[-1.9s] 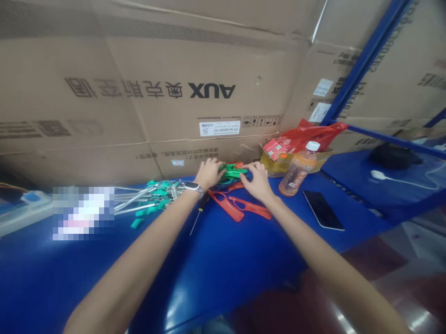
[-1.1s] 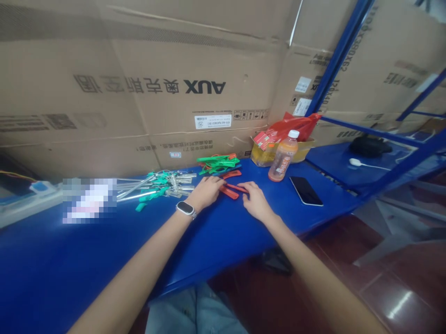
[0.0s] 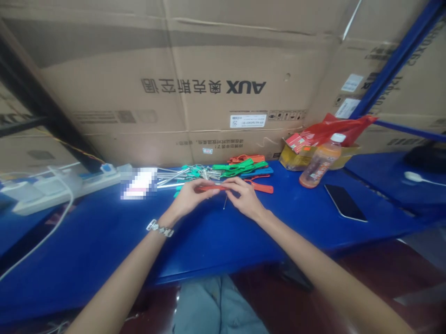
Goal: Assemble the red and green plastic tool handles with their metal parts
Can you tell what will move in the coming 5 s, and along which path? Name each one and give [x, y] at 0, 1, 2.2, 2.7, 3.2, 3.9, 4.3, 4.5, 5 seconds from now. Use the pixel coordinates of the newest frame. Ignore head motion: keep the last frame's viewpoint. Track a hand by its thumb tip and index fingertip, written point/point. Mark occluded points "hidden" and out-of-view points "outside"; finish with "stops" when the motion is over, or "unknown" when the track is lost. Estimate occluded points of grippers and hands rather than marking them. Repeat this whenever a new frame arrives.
red plastic handle shell: [215, 187] [187, 202] [187, 202] [187, 202] [187, 202] [185, 203] [187, 203] [187, 203] [183, 204]
metal tube with wired igniter: hidden hidden [181, 174] [176, 187] [178, 197] [177, 203] [168, 203] [164, 202] [161, 203]
left hand: [218, 191]/[215, 185] [180, 176]/[180, 173] [182, 174]/[182, 173] [180, 185]/[179, 188] [180, 200]/[180, 197] [183, 213]/[183, 193] [189, 202]/[191, 201] [184, 198]/[185, 201] [181, 200]/[180, 203]
right hand: [226, 190]/[217, 187] [205, 177]/[208, 178] [195, 184]/[200, 180] [195, 199]/[198, 195] [194, 201]/[196, 199] [191, 204]/[190, 201] [200, 191]/[198, 187] [200, 192]/[194, 187] [195, 206]/[194, 203]

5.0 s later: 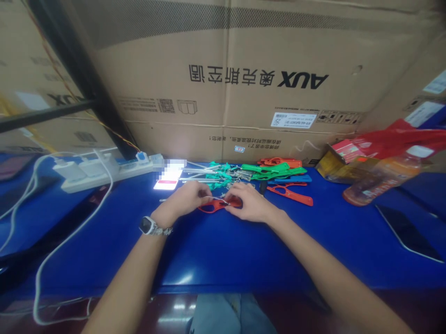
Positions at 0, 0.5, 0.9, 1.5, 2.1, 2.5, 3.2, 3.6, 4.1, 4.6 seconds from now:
left hand: [213, 199]/[211, 202] [208, 199]/[207, 201] [212, 193]/[208, 197] [208, 196]/[210, 191] [214, 201]/[217, 202] [214, 202]/[216, 202] [209, 196]/[212, 193] [203, 205]/[206, 199] [203, 201]/[209, 200] [210, 197]/[211, 190]
right hand: [228, 207]/[227, 204] [233, 206]/[234, 207] [222, 208]/[224, 204] [227, 200]/[225, 201] [228, 202]/[222, 203] [229, 205]/[219, 202] [232, 206]/[224, 207] [233, 206]/[225, 207] [233, 206]/[227, 208] [235, 195]/[227, 195]

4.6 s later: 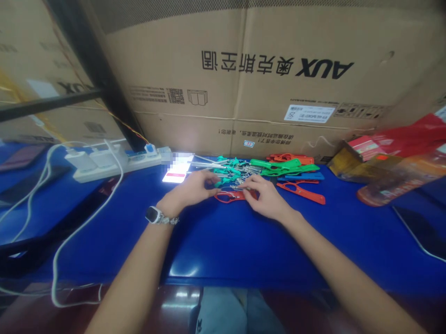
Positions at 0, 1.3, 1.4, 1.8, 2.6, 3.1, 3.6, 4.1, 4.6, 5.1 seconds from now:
left hand: [220, 191]/[220, 184] [229, 193]/[229, 193] [228, 193]/[229, 193] [227, 194]/[228, 195] [221, 192]/[224, 197] [220, 193]/[222, 196] [220, 193]/[224, 196] [218, 192]/[222, 196] [212, 195]/[218, 198] [209, 200]/[215, 196]
right hand: [245, 190]/[237, 189] [240, 194]/[237, 194] [241, 195]/[237, 194] [242, 196]/[236, 192] [243, 196]/[235, 192] [240, 197]/[237, 192] [230, 193]/[227, 193] [231, 194]/[230, 196] stops

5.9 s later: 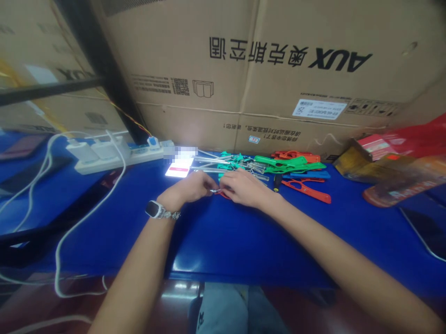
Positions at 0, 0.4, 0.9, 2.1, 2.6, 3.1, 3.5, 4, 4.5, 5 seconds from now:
red plastic handle shell: [224, 194] [223, 192] [225, 192] [237, 192] [237, 191] [233, 189] [234, 191] [237, 190] [237, 192] [233, 190]
metal tube with wired igniter: [212, 192] [213, 191] [216, 191] [219, 188] stops
left hand: [212, 194]/[218, 193] [211, 194]/[218, 192] [213, 192]/[218, 192] [215, 191]/[219, 187] [221, 189]/[225, 185] [217, 190]/[218, 188] [218, 189]/[221, 188] [218, 188]/[220, 184] [218, 188]/[221, 185] [219, 188]/[224, 187]
right hand: [223, 190]/[224, 192] [227, 191]/[226, 195] [227, 191]/[225, 194] [228, 187]/[225, 189] [228, 188]/[223, 185] [225, 190]/[224, 187] [223, 189]/[224, 189] [225, 187]/[225, 191] [225, 189]/[223, 190] [235, 189]/[230, 186]

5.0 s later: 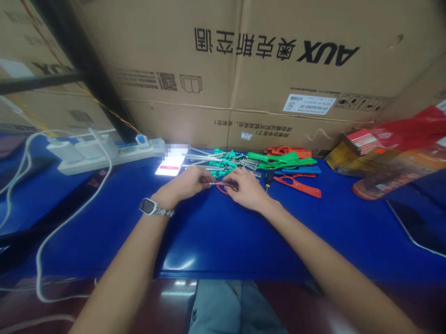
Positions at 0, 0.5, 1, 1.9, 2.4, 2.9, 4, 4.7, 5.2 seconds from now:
red plastic handle shell: [225, 187] [225, 188] [225, 188] [224, 189] [229, 191] [228, 192] [233, 193] stops
metal tube with wired igniter: [211, 184] [211, 184] [210, 186] [203, 187] [203, 189] [201, 191] [199, 193] [199, 193] [193, 192]
left hand: [210, 185]/[215, 185] [212, 186]/[216, 187] [209, 185]/[213, 189] [217, 187]/[220, 187] [217, 186]/[219, 189] [219, 186]/[218, 189] [233, 191]/[234, 193] [231, 185]/[232, 186] [224, 197]/[234, 198]
right hand: [227, 186]/[222, 183] [227, 188]/[220, 187] [227, 188]/[219, 188] [227, 189]/[219, 184] [233, 188]/[233, 187] [233, 188]/[232, 190] [236, 189]/[232, 189] stops

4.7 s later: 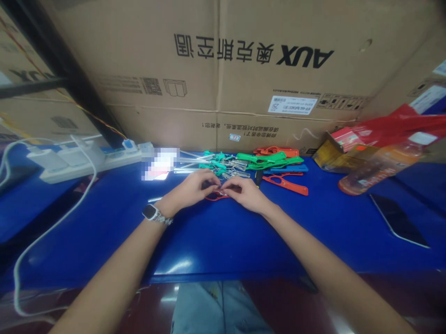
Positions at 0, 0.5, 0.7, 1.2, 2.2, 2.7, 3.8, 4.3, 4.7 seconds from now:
metal tube with wired igniter: [187, 197] [181, 196] [182, 195] [187, 197] [194, 190] hidden hidden [188, 197] [188, 197]
small green plastic trigger: hidden hidden hidden hidden [219, 162] [216, 162] [216, 176] [214, 188] [217, 189]
left hand: [218, 187]/[220, 188] [212, 200]/[222, 200] [214, 201]/[221, 200] [204, 188]/[214, 183] [210, 188]/[212, 191] [208, 175]/[209, 177] [212, 175]/[213, 183] [211, 188]/[214, 186] [212, 188]/[215, 188]
right hand: [224, 190]/[220, 191] [225, 191]/[222, 192] [225, 191]/[221, 189] [231, 182]/[228, 183] [222, 166]/[222, 166] [219, 161]/[221, 162] [214, 181]/[218, 186] [224, 183]/[225, 184] [227, 189]/[225, 191]

